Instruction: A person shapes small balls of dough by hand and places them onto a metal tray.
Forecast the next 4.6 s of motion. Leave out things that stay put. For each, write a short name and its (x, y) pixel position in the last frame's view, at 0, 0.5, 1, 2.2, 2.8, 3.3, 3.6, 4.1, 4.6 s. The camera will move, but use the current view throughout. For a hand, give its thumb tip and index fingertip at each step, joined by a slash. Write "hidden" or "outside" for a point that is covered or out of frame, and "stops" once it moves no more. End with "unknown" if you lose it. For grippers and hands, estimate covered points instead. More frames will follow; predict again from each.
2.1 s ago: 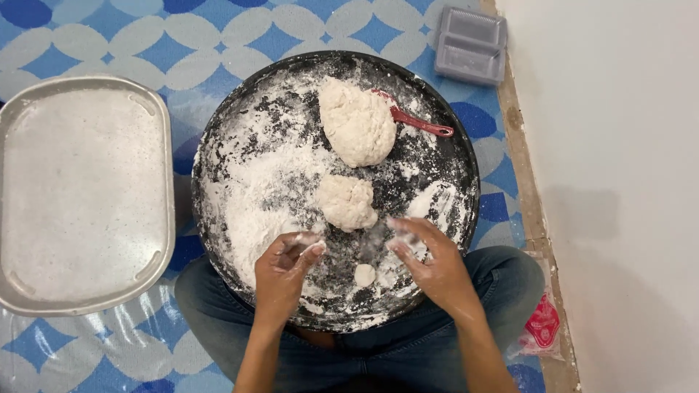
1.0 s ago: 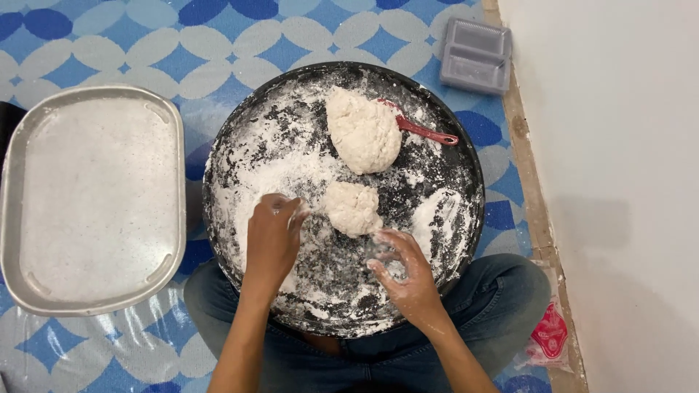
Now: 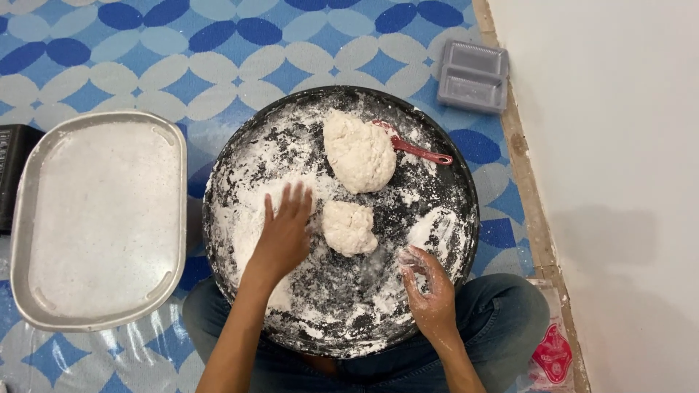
left hand: (304, 231)/(310, 188) (296, 249)/(317, 231) (340, 272)/(344, 259) (343, 275)/(341, 256) (351, 274)/(350, 254) (350, 277)/(343, 248) (348, 287)/(344, 249) (354, 278)/(346, 251) (348, 297)/(332, 243)
right hand: (406, 272)/(411, 249) (402, 273)/(405, 249) (353, 273)/(365, 226) (362, 265)/(376, 217) (368, 261)/(381, 220) (365, 275)/(380, 231) (361, 273)/(370, 232) (362, 270)/(373, 225) (355, 274)/(353, 248)

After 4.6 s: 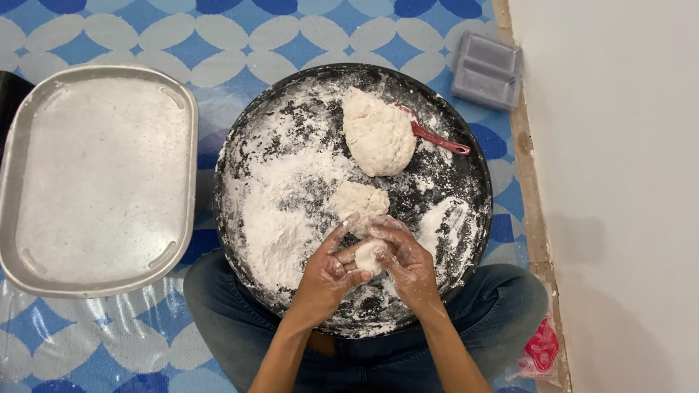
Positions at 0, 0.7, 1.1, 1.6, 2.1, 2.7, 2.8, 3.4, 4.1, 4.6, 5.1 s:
left hand: (369, 276)/(350, 222) (384, 272)/(384, 240) (373, 272)/(376, 227) (366, 263)/(351, 230) (362, 255)/(361, 240) (376, 269)/(380, 245) (372, 265)/(365, 241) (373, 262)/(353, 213) (362, 250)/(361, 234) (365, 260)/(363, 234) (363, 251)/(357, 231)
right hand: (374, 254)/(374, 229) (388, 253)/(379, 239) (374, 258)/(374, 237) (375, 256)/(384, 222) (376, 261)/(378, 226) (373, 253)/(387, 210) (371, 250)/(387, 205) (381, 251)/(395, 207) (369, 258)/(385, 216) (374, 252)/(399, 205) (374, 255)/(395, 210)

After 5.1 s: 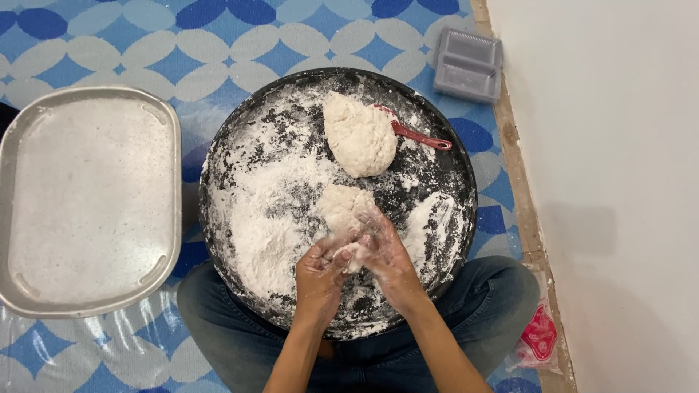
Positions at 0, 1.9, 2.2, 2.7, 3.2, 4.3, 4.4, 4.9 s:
small white dough ball: (352, 258) (363, 298) (360, 280) (355, 255) (353, 256) stops
left hand: (349, 253)/(343, 233) (361, 296)/(356, 230) (363, 292)/(330, 224) (336, 260)/(317, 225) (350, 266)/(344, 243) (362, 273)/(351, 245) (356, 269)/(350, 242) (349, 260)/(351, 239)
right hand: (360, 257)/(380, 210) (374, 260)/(372, 227) (372, 252)/(361, 229) (358, 259)/(353, 236) (375, 260)/(358, 247) (365, 255)/(379, 216) (369, 254)/(381, 217) (356, 260)/(370, 217)

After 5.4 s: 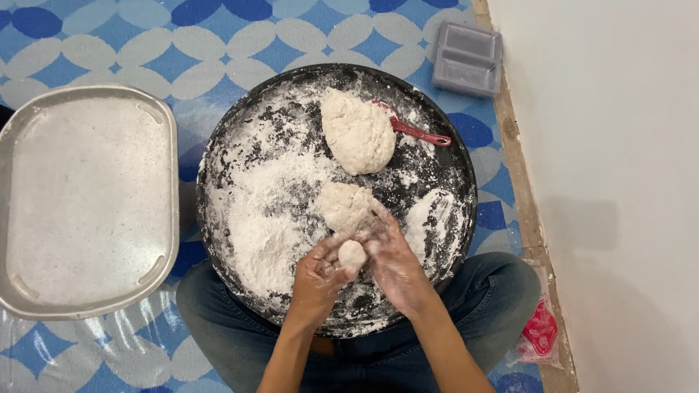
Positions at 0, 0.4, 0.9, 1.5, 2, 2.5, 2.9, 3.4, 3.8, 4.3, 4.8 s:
small white dough ball: (352, 255) (351, 260) (357, 256) (371, 248) (350, 252) (354, 267) (355, 263) (347, 260) (352, 261) (342, 257) (340, 266)
left hand: (355, 268)/(349, 236) (353, 261)/(327, 210) (336, 247)/(329, 214) (353, 258)/(333, 221) (341, 252)/(345, 240) (362, 269)/(354, 246) (345, 260)/(341, 238) (340, 261)/(329, 230) (345, 264)/(341, 241) (337, 258)/(334, 229) (336, 264)/(317, 227)
right hand: (372, 251)/(374, 207) (372, 256)/(373, 209) (363, 256)/(362, 218) (374, 258)/(368, 235) (362, 264)/(365, 215) (364, 264)/(378, 211) (375, 263)/(369, 210) (345, 273)/(349, 243) (345, 275)/(348, 249) (348, 284)/(361, 228) (340, 272)/(340, 242)

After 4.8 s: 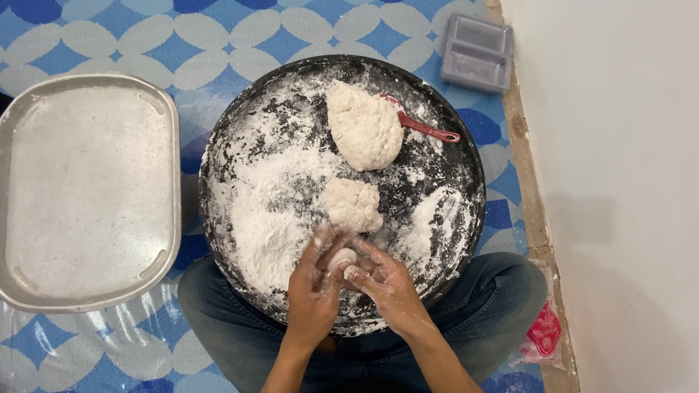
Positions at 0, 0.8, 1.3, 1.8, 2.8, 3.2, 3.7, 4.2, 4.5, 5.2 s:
small white dough ball: (345, 265) (315, 225) (303, 186) (301, 181) (299, 166) (294, 174) (291, 172) (296, 180) (306, 184) (311, 201)
left hand: (342, 264)/(323, 225) (307, 223)/(306, 202) (287, 197)/(299, 173) (316, 212)/(304, 176) (286, 182)/(294, 152) (275, 183)/(289, 161) (283, 187)/(282, 148) (300, 195)/(297, 163) (280, 172)/(286, 162) (309, 214)/(317, 188)
right hand: (346, 271)/(345, 240) (411, 248)/(409, 229) (421, 244)/(419, 225) (418, 242)/(415, 227) (418, 241)/(414, 226) (418, 242)/(417, 225) (417, 243)/(415, 227) (416, 244)/(414, 228) stops

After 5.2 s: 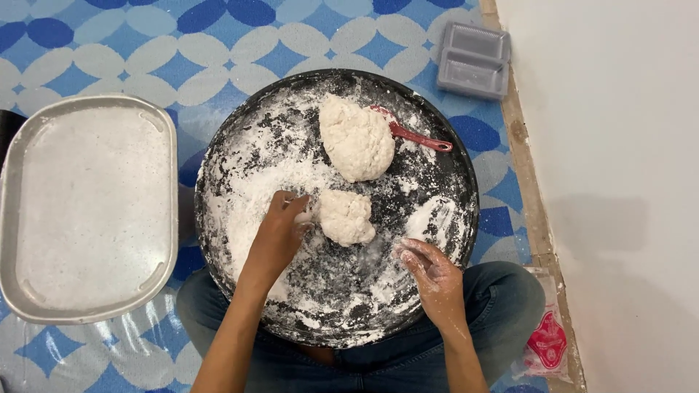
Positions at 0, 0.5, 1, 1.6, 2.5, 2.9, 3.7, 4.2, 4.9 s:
small white dough ball: (306, 213) (340, 247) (344, 255) (347, 262) (353, 267) (308, 262) (136, 120) (136, 119) (89, 98)
left hand: (304, 226)/(311, 201) (328, 240)/(332, 233) (351, 268)/(341, 239) (345, 263)/(341, 242) (351, 266)/(348, 251) (309, 256)/(312, 243) (138, 116)/(130, 113) (147, 133)/(126, 111) (256, 201)/(263, 199)
right hand: (406, 260)/(405, 242) (354, 267)/(367, 228) (350, 263)/(361, 226) (353, 250)/(360, 220) (359, 253)/(365, 221) (421, 255)/(431, 228) (444, 256)/(444, 232) (437, 253)/(440, 231) (375, 230)/(378, 202)

